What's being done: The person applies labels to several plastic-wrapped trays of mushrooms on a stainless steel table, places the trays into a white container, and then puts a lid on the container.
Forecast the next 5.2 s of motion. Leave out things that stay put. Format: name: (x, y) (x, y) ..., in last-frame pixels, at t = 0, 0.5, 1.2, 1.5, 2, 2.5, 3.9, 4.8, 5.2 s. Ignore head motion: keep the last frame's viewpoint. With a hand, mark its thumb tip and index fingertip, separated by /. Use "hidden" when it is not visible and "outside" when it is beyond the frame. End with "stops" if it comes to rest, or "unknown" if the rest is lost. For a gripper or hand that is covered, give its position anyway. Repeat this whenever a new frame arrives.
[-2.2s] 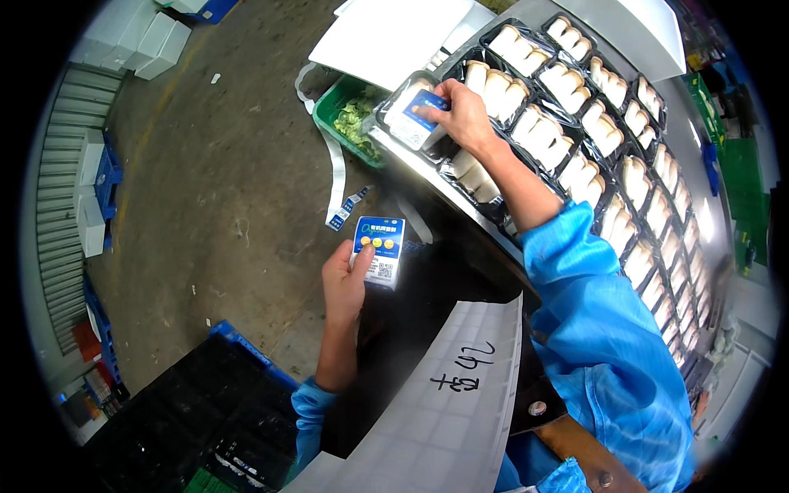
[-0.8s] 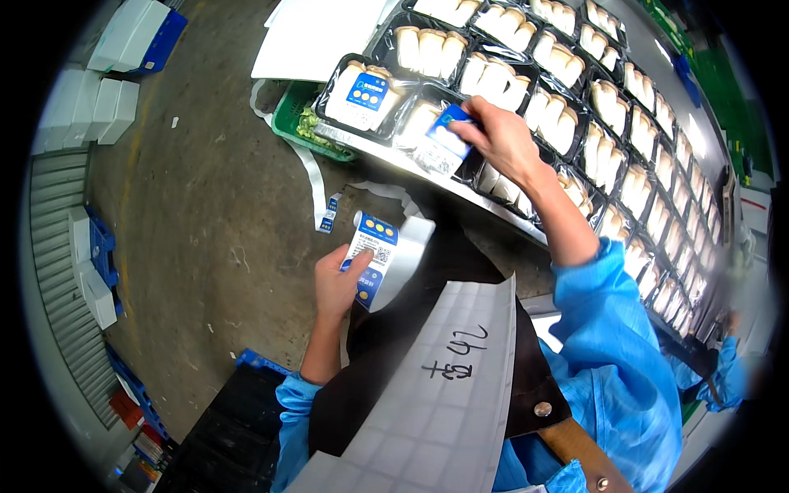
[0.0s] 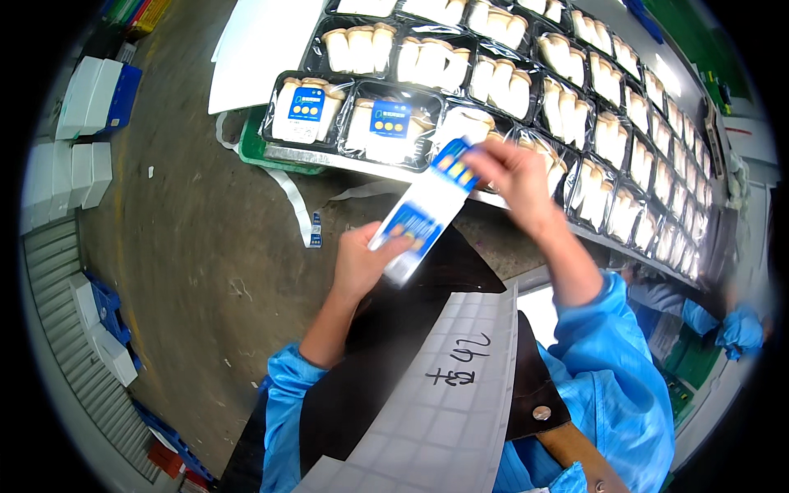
strip of blue and white labels: (411, 234) (427, 230) (463, 169) (471, 155) (434, 149) (402, 144) (327, 160) (347, 142) (357, 135)
blue and white label: (449, 176) (473, 153) stops
blue and white label: hidden (433, 206) (512, 83) (506, 82) (504, 74) stops
blue and white label: hidden (410, 258) (462, 155) (464, 144) (437, 131) (435, 65) (434, 75) (435, 72) (435, 68)
blue and white label: hidden hidden (452, 205) (463, 190) (437, 157) (412, 127) (357, 39) stops
blue and white label: hidden hidden hidden hidden hidden (387, 186) (333, 150) (350, 134) (360, 129)
blue and white label: hidden hidden hidden hidden hidden hidden (319, 184) (345, 165) (356, 159)
left hand: (407, 240)/(405, 236) (416, 237)/(418, 227) (459, 170)/(455, 167) (466, 161)/(462, 153) (431, 143)/(428, 140) (391, 158)/(389, 149) (319, 163)/(323, 162) (342, 148)/(343, 141) (352, 140)/(353, 134)
right hand: (467, 165)/(469, 162) (485, 158)/(494, 125) (527, 66)/(531, 67) (512, 87)/(528, 44) (467, 93)/(464, 83) (434, 66)/(432, 48) (366, 39)/(371, 11) (449, 55)/(459, 50) (446, 72)/(457, 67)

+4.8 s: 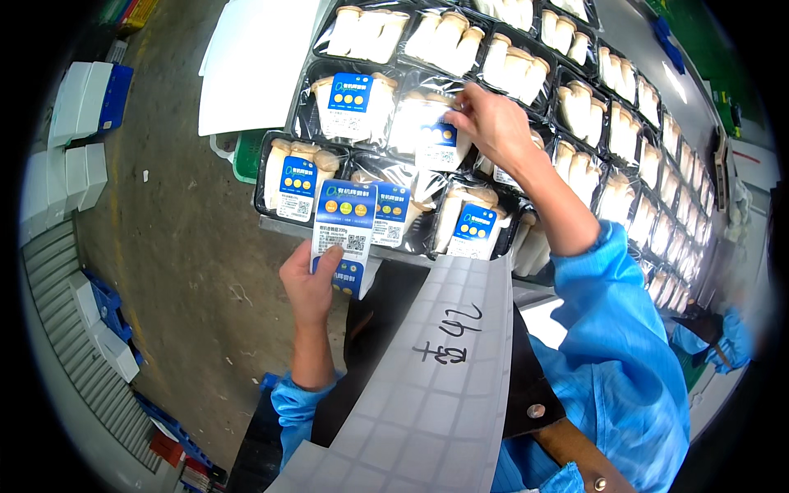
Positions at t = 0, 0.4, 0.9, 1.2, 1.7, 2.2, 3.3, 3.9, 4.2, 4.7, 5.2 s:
strip of blue and white labels: (341, 239) (351, 232) (349, 231) (367, 233) (371, 209) (345, 185) (396, 160) (439, 184) (456, 178) (465, 174) (468, 174)
blue and white label: (436, 142) (436, 134) (438, 127) (440, 120) stops
blue and white label: (344, 218) (354, 213) (353, 210) (374, 211) (377, 192) (364, 30) stops
blue and white label: (341, 276) (351, 271) (347, 270) (357, 271) (364, 238) (349, 160) (449, 38) stops
blue and white label: hidden hidden hidden hidden hidden (338, 227) (402, 136) (449, 155) (529, 73) (518, 70) (518, 70)
blue and white label: hidden hidden hidden hidden hidden hidden (382, 202) (429, 201) (468, 150) (473, 148) (476, 148)
left hand: (337, 248)/(337, 237) (346, 241)/(347, 230) (343, 237)/(345, 228) (356, 243)/(354, 234) (367, 174)/(372, 173) (330, 201)/(332, 189) (384, 172)/(385, 167) (441, 149)/(437, 133) (446, 179)/(443, 175) (451, 183)/(452, 172) (463, 131)/(460, 138)
right hand: (453, 120)/(465, 110) (448, 145)/(461, 129) (447, 149)/(463, 142) (437, 141)/(446, 137) (389, 168)/(393, 156) (363, 30)/(378, 6) (443, 35)/(460, 17) (468, 146)/(459, 126) (544, 57)/(544, 56) (529, 101)/(514, 87) (502, 121)/(502, 113)

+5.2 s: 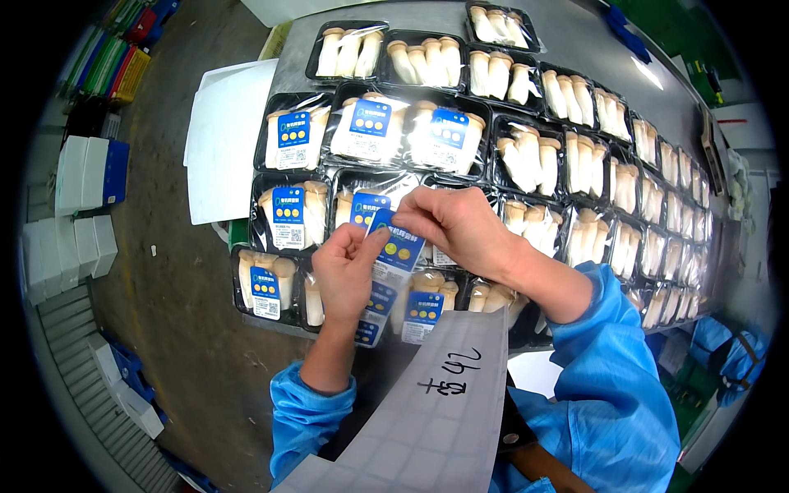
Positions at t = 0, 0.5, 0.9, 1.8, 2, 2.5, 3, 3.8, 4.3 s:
strip of blue and white labels: (385, 281) (371, 250) (363, 263) (324, 234) (324, 229) (359, 267) (430, 281) (479, 381) (469, 423)
blue and white label: (393, 250) (431, 67) stops
blue and white label: (377, 303) (375, 223) (371, 216) (349, 50) stops
blue and white label: hidden (365, 287) (356, 279) (328, 213) (328, 204) (370, 232) (498, 76) (508, 78) (508, 78)
blue and white label: hidden hidden hidden (330, 275) (329, 268) (356, 286) (424, 252) (467, 359) (488, 300)
blue and white label: hidden hidden hidden hidden hidden hidden (430, 315) (462, 386) (475, 413)
left hand: (379, 235)/(379, 242) (367, 254)/(366, 249) (353, 247)/(353, 237) (321, 251)/(322, 240) (319, 243)/(320, 231) (357, 224)/(357, 228) (429, 297)/(429, 281) (472, 367)/(466, 362) (470, 434)/(467, 425)
right hand: (406, 225)/(408, 214) (425, 72)/(431, 40) (377, 206)/(377, 200) (347, 57)/(352, 24) (342, 66)/(362, 37) (385, 220)/(377, 193) (494, 84)/(504, 56) (502, 374)/(497, 366) (495, 319)/(504, 292)

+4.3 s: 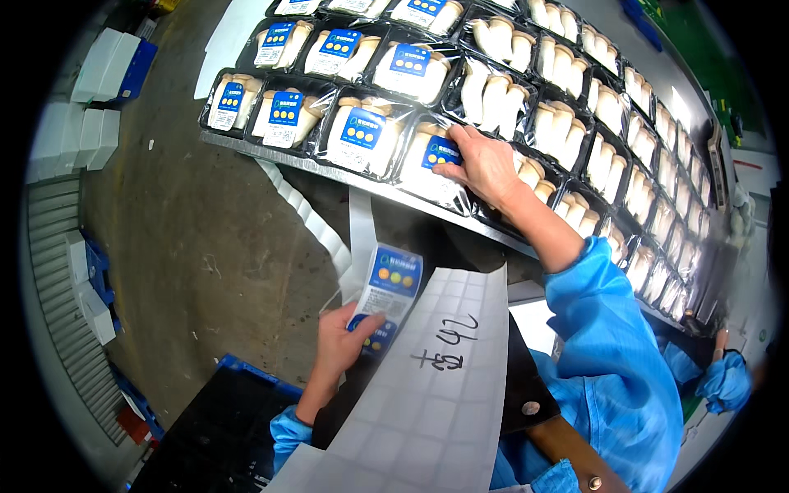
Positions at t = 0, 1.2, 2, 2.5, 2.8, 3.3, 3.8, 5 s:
strip of blue and white labels: (383, 302) (468, 187) (477, 149) (489, 126) (514, 115) (503, 111) (511, 136) (527, 198)
blue and white label: (391, 282) (483, 98) stops
blue and white label: (372, 335) (471, 164) (515, 59) (499, 39) stops
blue and white label: hidden (464, 226) (487, 126) (499, 103) (525, 92) (551, 20) (556, 16) (556, 16)
blue and white label: hidden hidden (460, 183) (468, 162) (483, 149) (504, 97) (525, 110) (562, 71)
blue and white label: hidden hidden hidden hidden hidden (496, 133) (509, 140) (545, 170)
left hand: (380, 317)/(380, 307) (455, 209)/(450, 197) (471, 157)/(465, 154) (477, 135)/(473, 128) (507, 103)/(504, 91) (495, 113)/(492, 109) (509, 122)/(507, 113) (522, 194)/(518, 189)
right hand: (438, 168)/(453, 140) (488, 105)/(503, 73) (520, 38)/(523, 43) (514, 56)/(502, 73) (541, 87)/(533, 65) (550, 19)/(555, 3) (551, 88)/(536, 78) (569, 177)/(548, 161)

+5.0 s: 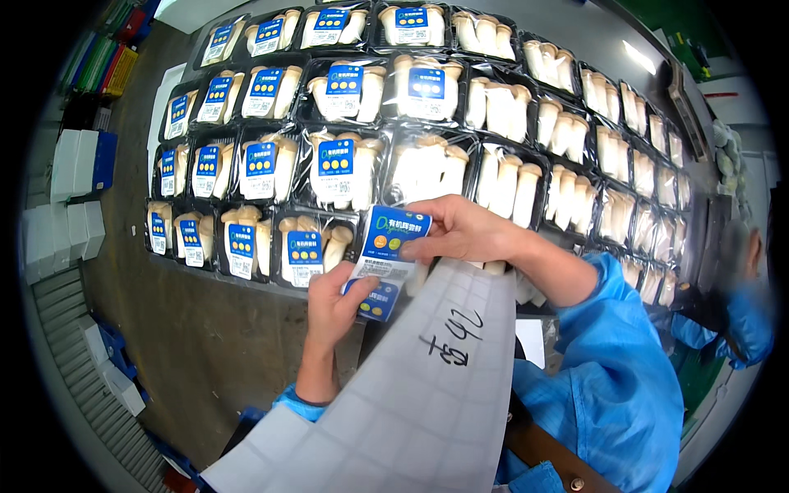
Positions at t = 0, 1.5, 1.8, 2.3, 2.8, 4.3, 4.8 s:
strip of blue and white labels: (381, 279) (404, 361) (392, 359) (390, 378) (438, 372) (497, 344) (527, 327)
blue and white label: (392, 245) (430, 176) stops
blue and white label: (372, 299) (408, 340) (414, 296) (394, 268) stops
blue and white label: hidden hidden (393, 354) (390, 360) (447, 363) (538, 285) (541, 287)
blue and white label: hidden hidden hidden (385, 409) hidden (513, 331) (537, 324)
blue and white label: hidden hidden hidden hidden hidden (481, 372) (499, 335)
left hand: (371, 278)/(372, 270) (393, 352)/(393, 340) (387, 372)/(387, 370) (386, 392)/(385, 383) (432, 372)/(429, 370) (488, 361)/(484, 358) (516, 322)/(512, 315)
right hand: (406, 255)/(388, 237) (408, 371)/(403, 355) (415, 300)/(425, 290) (406, 319)/(408, 269) (467, 358)/(471, 345) (541, 292)/(554, 256) (547, 316)/(546, 302)

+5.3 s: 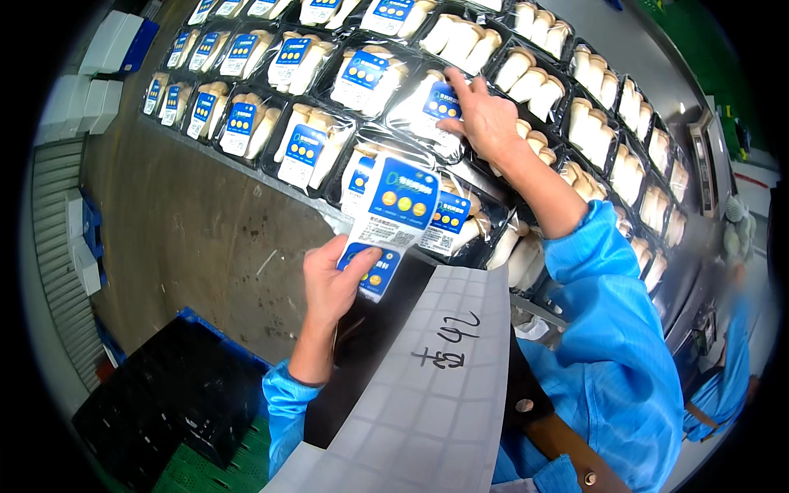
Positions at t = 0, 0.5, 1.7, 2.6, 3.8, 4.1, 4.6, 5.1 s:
strip of blue and white labels: (388, 229) (399, 176) (361, 150) (379, 169) (394, 129) (402, 123) (455, 132) (453, 134)
blue and white label: (398, 205) (405, 163) (366, 106) (467, 43) stops
blue and white label: (370, 269) (384, 209) (358, 173) (390, 148) outside stops
blue and white label: hidden hidden (348, 205) (360, 204) (403, 104) (412, 101) (473, 107) (543, 32)
left hand: (375, 251)/(375, 240) (397, 168)/(401, 162) (351, 134)/(360, 105) (370, 179)/(371, 172) (383, 137)/(389, 133) (391, 136)/(395, 127) (456, 97)/(450, 106) (449, 136)/(453, 131)
right hand: (440, 122)/(457, 76) (421, 144)/(421, 131) (377, 145)/(380, 134) (460, 39)/(481, 22) outside outside (490, 92)/(491, 80) (538, 29)/(551, 14)

